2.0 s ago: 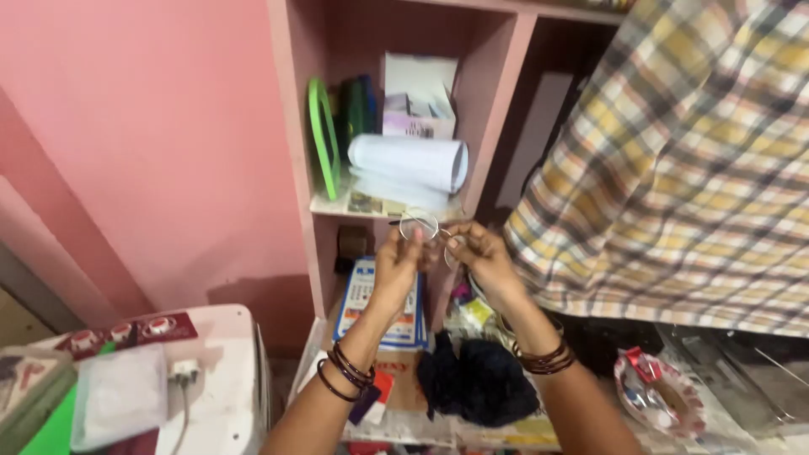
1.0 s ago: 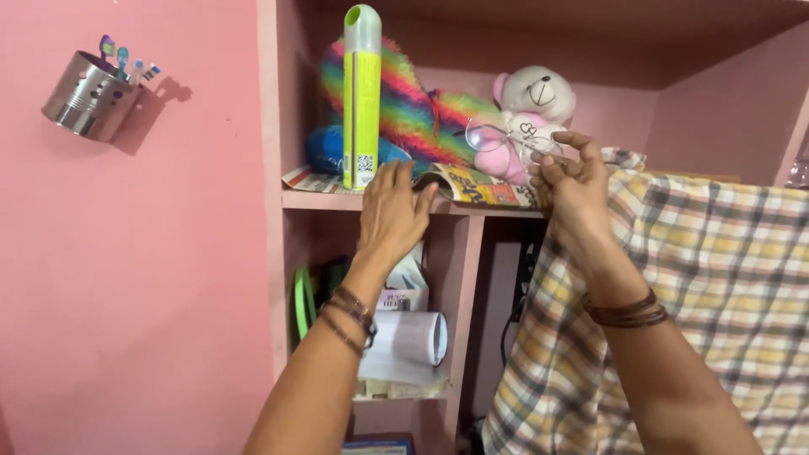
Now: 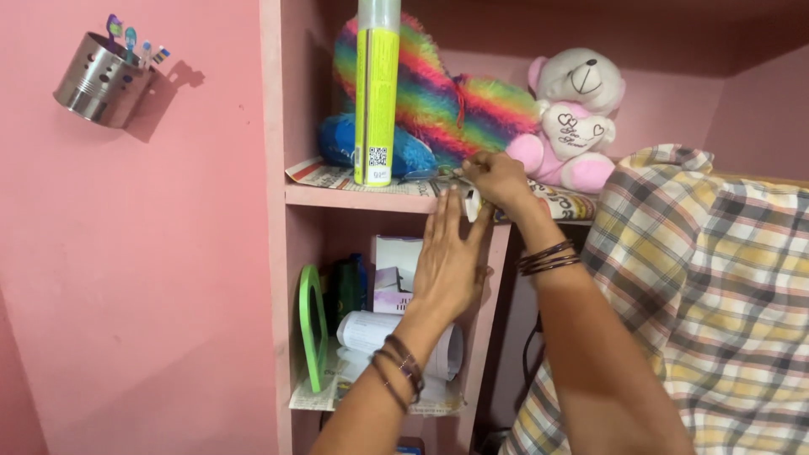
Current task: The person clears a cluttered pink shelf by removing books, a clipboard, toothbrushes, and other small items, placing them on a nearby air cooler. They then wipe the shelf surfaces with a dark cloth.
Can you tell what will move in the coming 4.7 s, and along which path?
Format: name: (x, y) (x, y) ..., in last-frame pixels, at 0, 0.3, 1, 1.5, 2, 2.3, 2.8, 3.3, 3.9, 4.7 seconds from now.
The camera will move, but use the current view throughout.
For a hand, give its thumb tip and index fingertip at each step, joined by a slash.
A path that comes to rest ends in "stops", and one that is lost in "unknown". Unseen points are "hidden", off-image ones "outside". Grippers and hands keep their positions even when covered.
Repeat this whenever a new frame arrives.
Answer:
stack of JEE textbooks: (408, 449) (408, 449) (408, 449) (408, 449) (408, 449) (408, 449) outside outside outside outside
left hand: (487, 271)/(483, 202) (443, 325)/(434, 266) (364, 416)/(358, 363) outside/(304, 444) outside outside outside outside outside outside
right hand: (465, 166)/(471, 165) (517, 138)/(502, 145) (507, 174)/(495, 180) (417, 335)/(412, 342) outside outside outside outside outside outside

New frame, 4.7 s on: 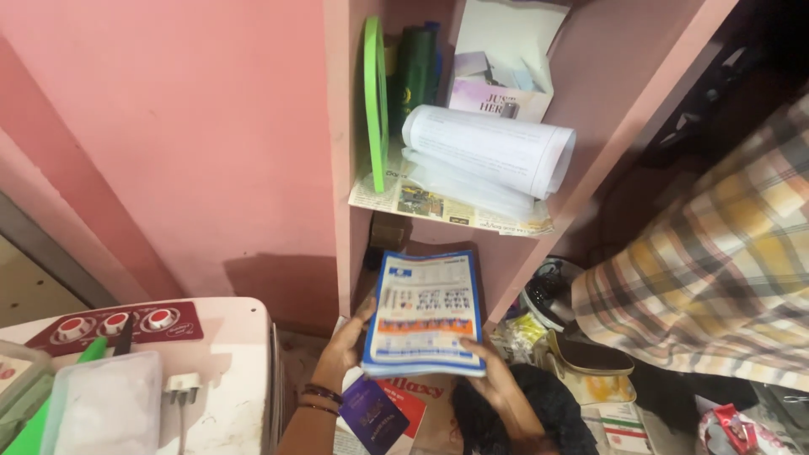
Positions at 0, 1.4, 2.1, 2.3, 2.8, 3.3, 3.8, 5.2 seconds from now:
stack of JEE textbooks: (426, 312) (477, 405) (436, 424) (448, 420) (452, 417) (449, 383) (442, 391) (484, 418)
left hand: (371, 300)/(384, 317) (381, 408)/(382, 370) (353, 414)/(338, 360) (374, 396)/(367, 352) (397, 403)/(390, 365) (388, 389)/(368, 334) (391, 403)/(373, 373) (437, 415)/(425, 384)
right hand: (467, 340)/(456, 333) (493, 392)/(487, 383) (503, 395)/(501, 370) (514, 405)/(518, 363) (513, 398)/(516, 358) (486, 393)/(494, 363) (465, 411)/(472, 384) (530, 428)/(528, 397)

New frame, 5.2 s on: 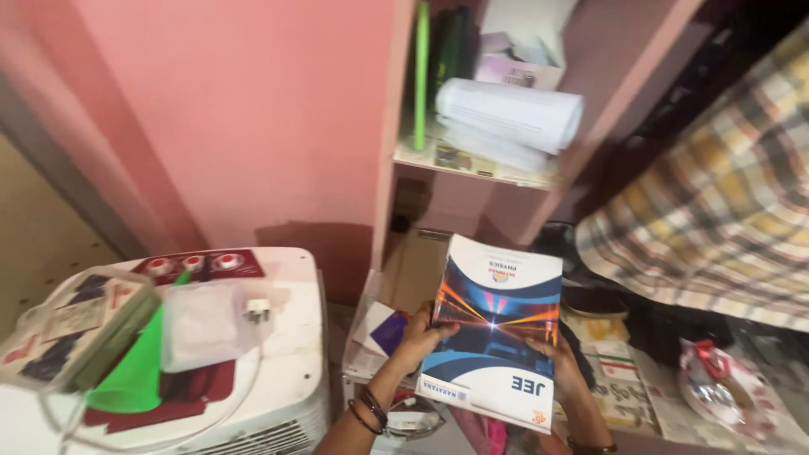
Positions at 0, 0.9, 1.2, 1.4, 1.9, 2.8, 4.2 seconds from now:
stack of JEE textbooks: (494, 329) (553, 354) (543, 356) (550, 358) stops
purple card packet: (391, 332) (391, 332) (391, 332) (391, 332) (389, 339) (430, 313) (643, 405)
red and white envelope: (372, 325) (372, 325) (372, 325) (372, 325) (408, 331) (467, 301) (652, 410)
left hand: (456, 327)/(446, 306) (523, 356)/(501, 340) (498, 359)/(487, 341) (461, 346)/(452, 332) (399, 353)/(365, 341) (419, 310)/(423, 305) (613, 391)/(613, 386)
right hand: (530, 343)/(530, 323) (583, 366)/(575, 355) (573, 362)/(586, 345) (541, 334)/(544, 324) (406, 347)/(423, 321) (491, 310)/(485, 315) (644, 420)/(649, 414)

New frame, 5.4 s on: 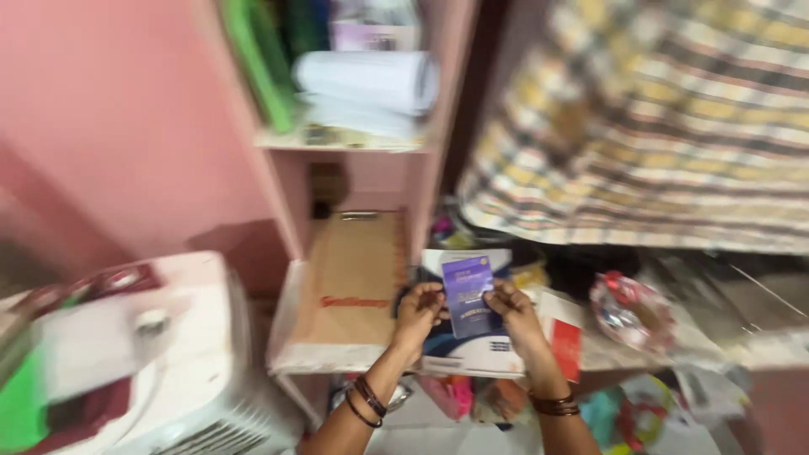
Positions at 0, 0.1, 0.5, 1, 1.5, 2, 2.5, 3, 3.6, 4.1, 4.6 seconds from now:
purple card packet: (470, 296) (435, 294) (292, 302) (159, 308) outside outside stops
small black round object: (321, 210) (321, 210) (321, 210) (321, 210) (321, 210) (321, 210) (321, 210) (321, 210) (321, 210) (316, 215) (317, 240)
left hand: (442, 295)/(443, 289) (402, 299)/(403, 294) (208, 339)/(200, 332) (31, 368)/(26, 360) outside outside (197, 283)/(181, 264) (323, 287)/(310, 264) (328, 268)/(308, 248) stops
right hand: (487, 294)/(484, 283) (451, 294)/(448, 282) (299, 301)/(296, 290) (168, 313)/(167, 293) (11, 326)/(5, 291) (49, 328)/(41, 322) (234, 291)/(230, 286) (363, 298)/(361, 292) (325, 240)/(327, 213) (332, 233)/(324, 207) (322, 247)/(319, 234)

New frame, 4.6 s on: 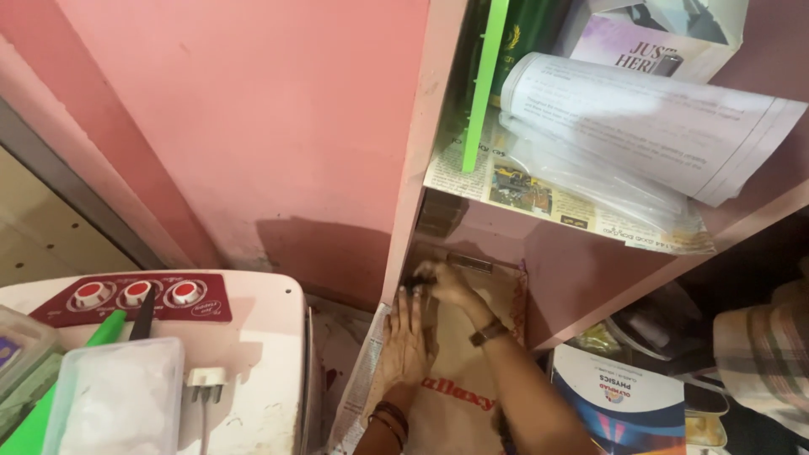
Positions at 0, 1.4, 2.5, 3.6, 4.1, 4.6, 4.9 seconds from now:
brown Gallaxy clipboard: (461, 360) (466, 368) outside outside outside outside outside
small black round object: (420, 279) (394, 352) outside outside stops
left hand: (431, 333)/(412, 291) (408, 342)/(387, 329) (53, 406)/outside (296, 433)/(294, 411) (366, 431)/(357, 399) (359, 424)/(359, 395) (370, 427)/(365, 388)
right hand: (423, 288)/(421, 268) (518, 346)/(517, 343) outside outside outside/(611, 422) (596, 454)/(599, 417) outside/(616, 415)

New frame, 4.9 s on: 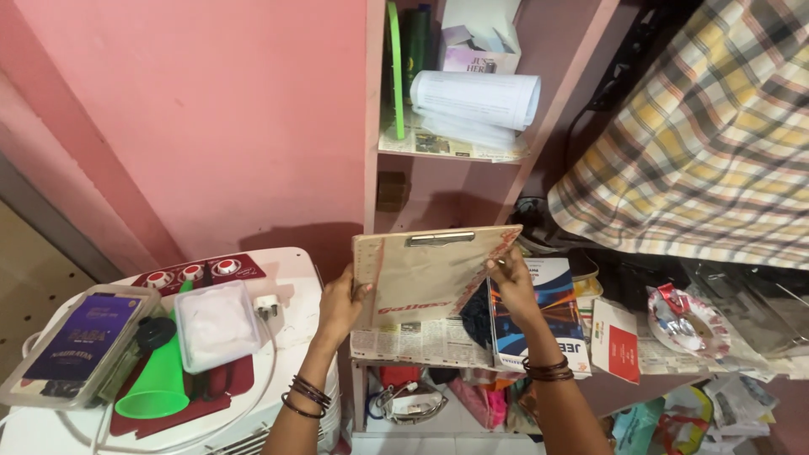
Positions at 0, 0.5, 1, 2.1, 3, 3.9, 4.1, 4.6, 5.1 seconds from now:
stack of JEE textbooks: (545, 316) (545, 316) (545, 316) (545, 316) (545, 316) (533, 298) (535, 301) (535, 295) (563, 292)
brown Gallaxy clipboard: (427, 277) (436, 268) (448, 276) (528, 320) (694, 395) (682, 438) (698, 450) outside (587, 423)
left hand: (368, 285)/(361, 264) (371, 284)/(367, 268) (365, 279)/(379, 276) (517, 320)/(532, 314) (558, 290)/(541, 276) (514, 329)/(499, 332) (510, 328)/(497, 333) (517, 315)/(512, 317) (543, 297)/(543, 301)
right hand: (488, 262)/(494, 239) (489, 265)/(489, 258) (520, 278)/(534, 253) (585, 418)/(596, 380) outside outside outside outside outside

